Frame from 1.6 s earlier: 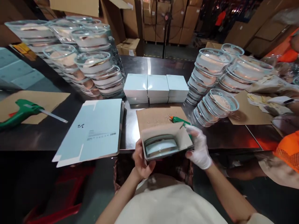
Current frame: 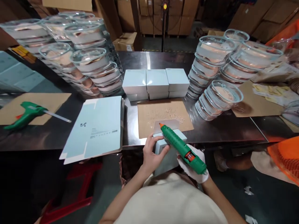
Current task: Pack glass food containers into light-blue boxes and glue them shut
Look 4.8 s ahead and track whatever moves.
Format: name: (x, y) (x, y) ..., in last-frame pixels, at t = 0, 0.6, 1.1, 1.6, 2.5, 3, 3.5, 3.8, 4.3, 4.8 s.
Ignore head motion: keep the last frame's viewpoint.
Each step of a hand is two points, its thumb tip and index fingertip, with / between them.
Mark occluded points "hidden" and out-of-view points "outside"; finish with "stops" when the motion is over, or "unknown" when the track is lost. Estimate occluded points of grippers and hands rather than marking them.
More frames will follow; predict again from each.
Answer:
green hot glue gun: (181, 148) (193, 132) (184, 121) stops
light-blue cardboard box: (167, 156) (163, 150) (167, 154) (160, 158) (132, 72) stops
light-blue cardboard box: (96, 128) (96, 128) (96, 128) (96, 128) (96, 128) (91, 126) (151, 164) (154, 166) (164, 155) (157, 154)
left hand: (167, 145)/(163, 140) (158, 145)/(154, 140) (158, 151)/(154, 145) (151, 146)/(151, 144) (63, 137)/(56, 132) (74, 130)/(57, 124) (142, 163)/(141, 151) (147, 178)/(149, 160) (154, 178)/(152, 154) (152, 160)/(148, 154)
right hand: (177, 156)/(180, 155) (186, 139)/(188, 142) (175, 132)/(174, 127) (170, 148)/(165, 143) (134, 63)/(139, 64) (141, 104)/(135, 85) (165, 156)/(160, 160) (180, 170)/(167, 168) (176, 156)/(168, 141) (188, 133)/(189, 129)

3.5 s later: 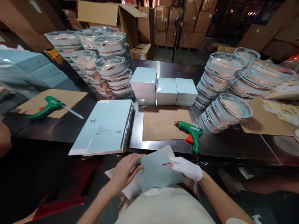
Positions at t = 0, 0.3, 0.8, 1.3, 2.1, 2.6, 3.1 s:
green hot glue gun: (191, 132) (191, 132) (191, 132) (191, 132) (200, 142) (179, 153) (194, 131)
light-blue cardboard box: (152, 171) (155, 175) (166, 164) (159, 162) (164, 159) (163, 162) (164, 160)
left hand: (143, 169)/(144, 156) (147, 186)/(150, 167) (155, 186)/(155, 161) (154, 168)/(151, 161) (161, 150)/(159, 146) (163, 153)/(160, 148) (156, 154)/(154, 149)
right hand: (168, 165)/(162, 169) (182, 181)/(168, 178) (179, 167)/(171, 149) (192, 144)/(194, 140) (185, 152)/(186, 158) (175, 159)/(179, 161) (192, 136)/(190, 144)

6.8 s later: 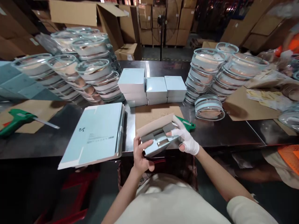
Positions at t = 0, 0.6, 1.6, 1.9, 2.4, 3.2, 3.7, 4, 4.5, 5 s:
green hot glue gun: (188, 125) (184, 127) (175, 152) (178, 146) (184, 125) stops
light-blue cardboard box: (159, 137) (157, 138) (163, 155) (161, 156) (159, 154) (159, 160) (167, 104) (162, 93) (155, 78) (155, 78)
light-blue cardboard box: (95, 133) (95, 133) (95, 133) (95, 133) (95, 133) (95, 133) (95, 133) (95, 133) (98, 133) (148, 166)
left hand: (153, 165)/(151, 143) (155, 156)/(149, 140) (161, 148)/(156, 143) (159, 148)/(154, 143) (152, 148)/(147, 144) (150, 147)/(149, 147) (130, 148)/(98, 132) (110, 150)/(96, 141) (81, 130)/(73, 129) (141, 166)/(136, 162)
right hand: (183, 148)/(171, 131) (184, 133)/(190, 136) (169, 159)/(173, 158) (174, 153)/(178, 155) (184, 124)/(186, 132) (169, 150)/(162, 145) (171, 106)/(176, 96) unknown

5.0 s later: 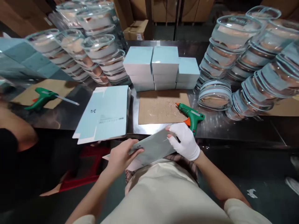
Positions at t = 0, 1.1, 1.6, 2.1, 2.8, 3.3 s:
green hot glue gun: (192, 115) (192, 115) (192, 115) (194, 111) (179, 142) (196, 114)
light-blue cardboard box: (149, 149) (180, 154) (167, 149) (163, 142) (170, 136) (164, 142)
left hand: (143, 148)/(139, 144) (170, 184)/(163, 157) (161, 154)/(159, 145) (158, 140)/(157, 133) (166, 138)/(164, 132) (159, 137)/(156, 131)
right hand: (168, 133)/(165, 129) (173, 163)/(177, 143) (195, 133)/(201, 124) (194, 117)/(196, 120) (173, 144)/(177, 147) (190, 117)/(188, 122)

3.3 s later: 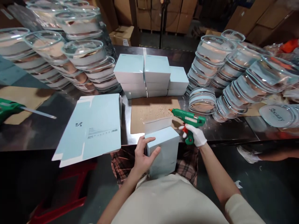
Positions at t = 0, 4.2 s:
green hot glue gun: (189, 119) (178, 110)
light-blue cardboard box: (162, 151) (170, 131)
round glass food container: (202, 101) (171, 131)
right hand: (184, 123)/(182, 128) (190, 150)/(183, 129)

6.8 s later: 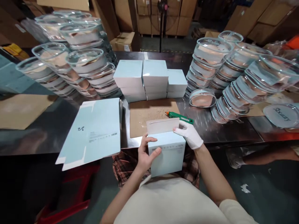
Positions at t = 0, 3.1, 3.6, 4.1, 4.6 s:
light-blue cardboard box: (166, 152) (179, 72) stops
light-blue cardboard box: (93, 131) (151, 164) (149, 156) (165, 147) (157, 149)
left hand: (158, 147)/(154, 142) (154, 175)/(150, 148) (145, 165)/(141, 150) (156, 163)/(152, 146) (150, 150)/(145, 144)
right hand: (174, 128)/(174, 122) (167, 160)/(159, 163) (184, 157)/(177, 143) (179, 145)/(178, 139) (183, 131)/(187, 130)

